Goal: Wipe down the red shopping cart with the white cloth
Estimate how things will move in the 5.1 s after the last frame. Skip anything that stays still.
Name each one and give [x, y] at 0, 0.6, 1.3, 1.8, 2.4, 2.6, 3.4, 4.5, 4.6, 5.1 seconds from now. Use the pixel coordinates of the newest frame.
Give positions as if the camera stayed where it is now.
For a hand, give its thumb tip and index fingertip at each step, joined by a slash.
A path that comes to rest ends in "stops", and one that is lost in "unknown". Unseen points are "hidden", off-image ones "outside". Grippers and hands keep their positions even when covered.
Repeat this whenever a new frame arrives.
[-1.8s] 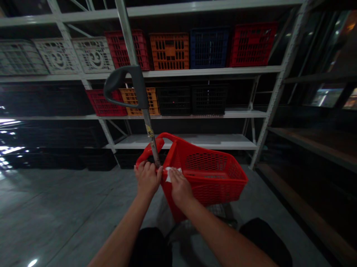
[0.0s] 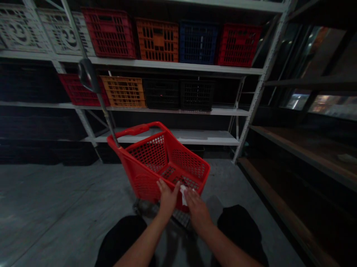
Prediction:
red shopping cart: [164, 167] [162, 168] [165, 168] [164, 171] [162, 176] [161, 176] [161, 177] [156, 174] [154, 176] [151, 175]
white cloth: [184, 194] [176, 199] [177, 201] [205, 174] [186, 196] [185, 171] [180, 182] [170, 175] [180, 160] [165, 172]
left hand: [175, 185]/[161, 177] [164, 184]/[150, 177] [165, 186]/[152, 177] unknown
right hand: [192, 205]/[183, 192] [183, 204]/[176, 193] [182, 212]/[174, 201] [213, 181]/[204, 172] [196, 202]/[185, 195] [192, 179]/[183, 172] [184, 191]/[176, 183] [173, 181]/[167, 174] [181, 166]/[176, 161] [168, 178]/[162, 172]

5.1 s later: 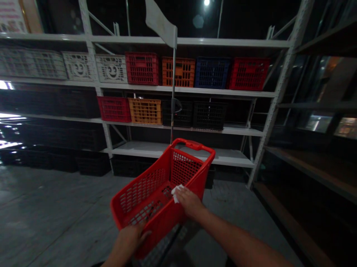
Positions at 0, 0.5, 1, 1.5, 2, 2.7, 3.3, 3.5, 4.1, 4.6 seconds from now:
red shopping cart: [163, 194] [161, 192] [160, 190] [160, 192] [164, 194] [167, 191] [170, 189] stops
white cloth: [177, 193] [210, 162] [195, 172] [197, 185] [210, 190] [207, 191] [209, 155] [200, 177] [199, 178] [196, 166]
right hand: [180, 200]/[174, 192] [209, 166]/[205, 161] [198, 177]/[192, 171] [202, 195]/[198, 184] [213, 201]/[214, 188] [209, 190]/[200, 190] [211, 161]/[205, 156] [203, 187]/[197, 176] [205, 186]/[198, 176] [197, 164]/[196, 169]

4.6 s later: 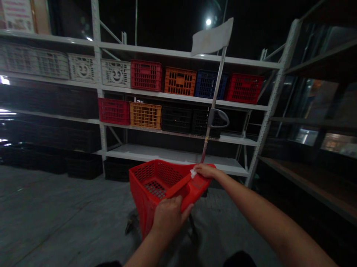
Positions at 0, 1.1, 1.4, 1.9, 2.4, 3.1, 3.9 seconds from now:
red shopping cart: [166, 193] [175, 196] [176, 195] [177, 194] [176, 193] [173, 195] [168, 192]
white cloth: [194, 173] [192, 186] [206, 183] [208, 177] [202, 176] [172, 189] [185, 185]
left hand: [190, 204]/[181, 204] [174, 201]/[169, 200] [175, 197]/[171, 199] [168, 197]/[165, 197] [161, 195]/[160, 195] [157, 196]/[158, 196] [175, 181]/[168, 178]
right hand: [195, 170]/[194, 175] [198, 195]/[192, 184] [203, 197]/[205, 184] [208, 184]/[205, 178] [202, 175]/[201, 174] [169, 201]/[166, 190] [183, 177]/[184, 181]

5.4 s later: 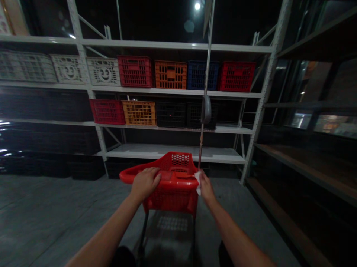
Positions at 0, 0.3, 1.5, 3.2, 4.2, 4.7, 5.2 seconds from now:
red shopping cart: [169, 185] [168, 185] [176, 188] [179, 189] [182, 191] [183, 192] [184, 193]
white cloth: [198, 182] [197, 178] [181, 153] hidden [153, 180] [166, 191] [172, 187]
left hand: [160, 173]/[160, 169] [158, 172]/[158, 168] [180, 186]/[176, 185] [161, 210]/[152, 208] [158, 192]/[148, 197] [157, 190]/[146, 196] [156, 187]/[145, 193]
right hand: [204, 168]/[199, 167] [199, 170]/[196, 167] [177, 143]/[180, 137] unknown

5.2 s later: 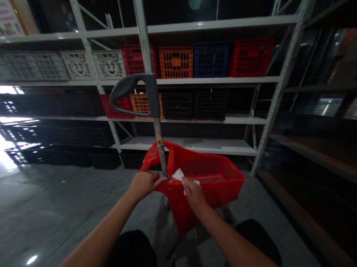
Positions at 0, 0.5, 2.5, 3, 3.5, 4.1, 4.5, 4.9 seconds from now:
red shopping cart: [194, 184] [191, 183] hidden [185, 182] [189, 181] stops
white cloth: [181, 178] [173, 177] [182, 183] [235, 183] [187, 226] [199, 252] [198, 261] [194, 244]
right hand: [187, 185]/[181, 178] [179, 183]/[174, 179] [183, 182]/[182, 182] [246, 185]/[238, 181] [191, 222]/[186, 222] [200, 162]/[201, 164] [197, 165]/[198, 168] [195, 176]/[197, 179]

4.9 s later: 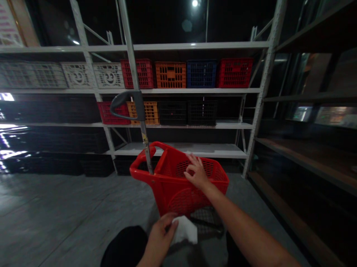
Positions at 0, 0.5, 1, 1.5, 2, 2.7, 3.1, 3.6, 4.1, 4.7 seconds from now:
red shopping cart: [181, 182] [181, 182] [181, 182] [181, 182] [183, 183] [182, 181] [181, 180] [180, 180] [177, 178] [172, 176]
white cloth: [185, 231] [182, 212] [182, 212] [198, 187] [182, 180] [167, 173] [177, 172] [167, 170] [216, 180] [198, 182]
left hand: [178, 221]/[181, 219] [176, 221]/[176, 205] [173, 211]/[165, 203] [161, 197]/[158, 190] [150, 169]/[147, 173] [149, 167]/[146, 172] [150, 165]/[146, 170] [148, 166]/[145, 170] [147, 164]/[142, 156] [180, 178]/[177, 180]
right hand: [186, 172]/[188, 175] [185, 210]/[185, 201] [189, 208]/[187, 203] [201, 182]/[203, 184] [189, 186]/[182, 177] [170, 186]/[165, 175] [181, 187]/[175, 175] [169, 183]/[164, 172] [219, 190]/[213, 180] [205, 196]/[198, 184]

